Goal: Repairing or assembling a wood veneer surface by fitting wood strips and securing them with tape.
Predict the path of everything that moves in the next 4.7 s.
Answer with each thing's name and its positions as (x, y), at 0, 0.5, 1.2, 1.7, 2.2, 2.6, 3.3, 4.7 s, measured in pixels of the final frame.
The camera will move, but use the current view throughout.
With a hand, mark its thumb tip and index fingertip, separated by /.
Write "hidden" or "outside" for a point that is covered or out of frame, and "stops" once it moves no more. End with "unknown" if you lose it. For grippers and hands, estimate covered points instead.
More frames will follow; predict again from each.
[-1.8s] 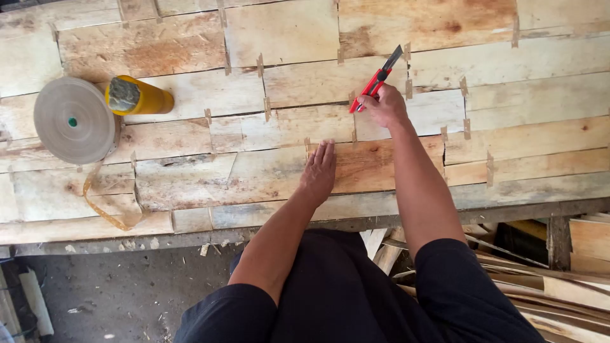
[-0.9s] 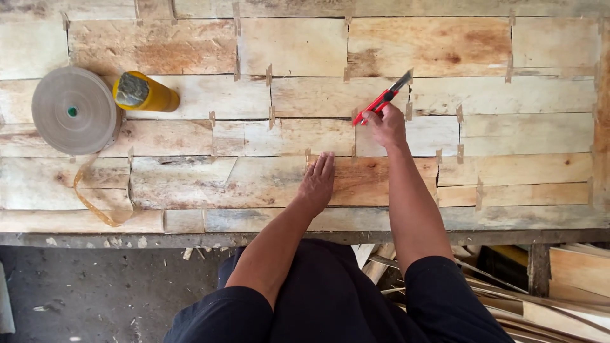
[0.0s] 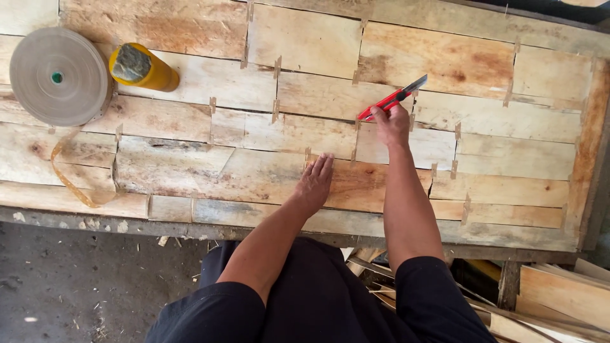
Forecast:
red utility knife: (394, 99) (396, 97) (394, 78) (391, 60) (389, 59) (391, 60) (403, 55) (359, 89)
right hand: (373, 106)/(377, 106) (374, 103)/(377, 103) (371, 80)/(373, 83) (368, 66)/(375, 69) (366, 63)/(372, 67) (369, 67)/(375, 70) (381, 55)/(383, 58) (338, 94)/(342, 97)

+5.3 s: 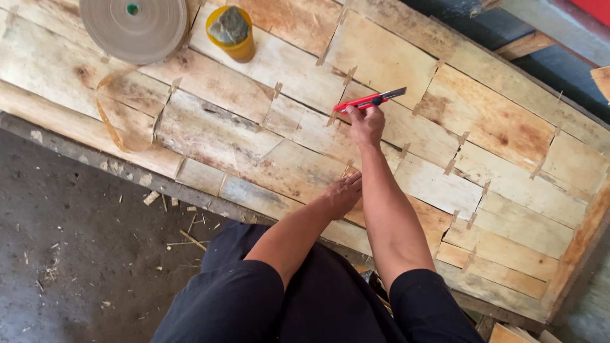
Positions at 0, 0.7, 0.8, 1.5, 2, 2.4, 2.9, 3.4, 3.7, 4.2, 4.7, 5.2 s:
red utility knife: (371, 100) (373, 103) (376, 103) (377, 100) (383, 100) (390, 102) (389, 102) (381, 100) (382, 101) (378, 101) (375, 103) (367, 107)
left hand: (349, 203)/(368, 183) (328, 146)/(328, 135) (329, 137)/(323, 105) (330, 133)/(324, 99) (330, 134)/(323, 100) (330, 135)/(323, 100) (329, 135)/(324, 101) (331, 136)/(325, 101) stops
right hand: (349, 105)/(352, 106) (352, 111)/(356, 111) (352, 110)/(357, 109) (355, 108)/(358, 108) (359, 103)/(363, 104) (365, 99)/(367, 100) (363, 105)/(368, 106) (359, 111)/(365, 110) (360, 110)/(364, 109) (359, 114)/(362, 113) (355, 115)/(361, 114) (347, 122)/(353, 121)

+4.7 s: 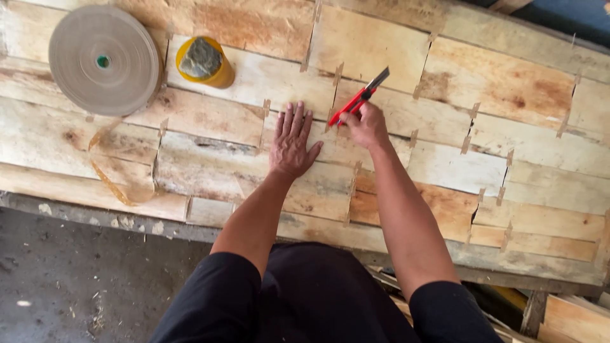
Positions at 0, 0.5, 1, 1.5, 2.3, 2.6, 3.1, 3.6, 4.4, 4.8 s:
red utility knife: (359, 98) (351, 104) (355, 103) (358, 103) (375, 58) (373, 54) (375, 53) (358, 54) (345, 37) (339, 39)
right hand: (341, 115)/(347, 112) (335, 124)/(341, 121) (340, 122)/(343, 119) (341, 122)/(345, 119) (353, 69)/(359, 69) (351, 68)/(353, 68) (351, 65)/(355, 66) (340, 73)/(341, 75) (322, 51)/(328, 52) (319, 56)/(324, 56)

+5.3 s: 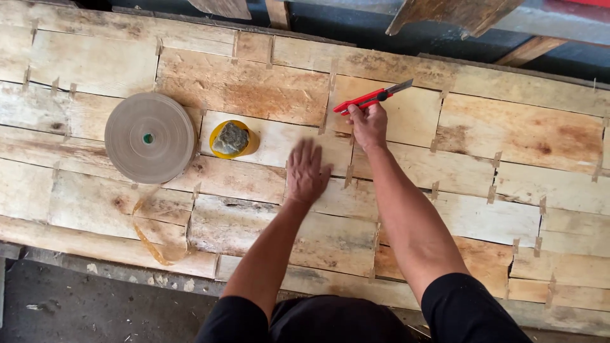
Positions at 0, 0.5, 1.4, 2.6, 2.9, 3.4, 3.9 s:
red utility knife: (374, 96) (388, 105) (347, 109) (354, 103) (370, 101) (365, 93) (360, 91)
left hand: (330, 166)/(319, 145) (334, 153)/(327, 124) (314, 138)/(314, 121) (312, 138)/(315, 120) (310, 140)/(314, 121) (310, 141)/(313, 123) (311, 141)/(310, 117)
right hand: (350, 104)/(352, 105) (363, 107)/(365, 105) (329, 124)/(334, 122) (336, 116)/(339, 117) (348, 105)/(350, 109) (342, 100)/(345, 102) (338, 101)/(342, 101)

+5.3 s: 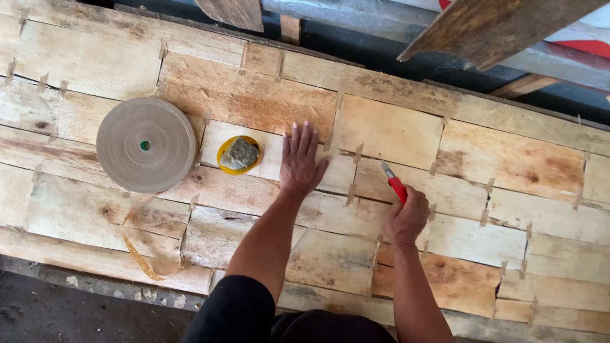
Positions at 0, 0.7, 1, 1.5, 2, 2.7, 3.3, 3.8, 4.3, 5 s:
left hand: (329, 156)/(313, 126) (346, 145)/(332, 113) (356, 115)/(338, 85) (361, 106)/(342, 71) (353, 122)/(335, 90) (353, 125)/(342, 98) (360, 130)/(345, 102) (366, 133)/(348, 95) (363, 141)/(346, 103) (349, 179)/(342, 148)
right hand: (401, 199)/(405, 185) (404, 205)/(412, 195) stops

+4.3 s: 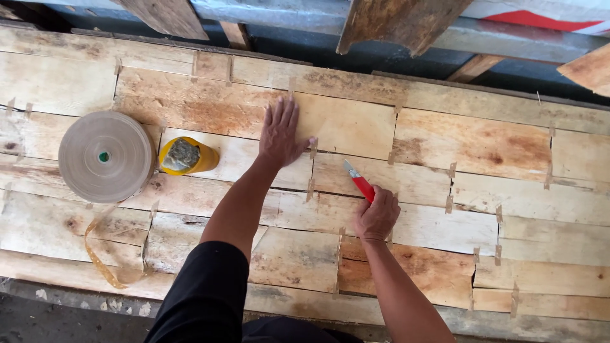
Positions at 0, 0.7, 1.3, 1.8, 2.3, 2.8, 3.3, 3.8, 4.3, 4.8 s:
left hand: (316, 137)/(295, 102) (305, 176)/(295, 146) (310, 165)/(292, 133) (307, 167)/(289, 139) (310, 182)/(289, 148) (334, 176)/(319, 140) (335, 177)/(319, 143) (336, 175)/(319, 140) (338, 172)/(317, 138) (330, 201)/(314, 165)

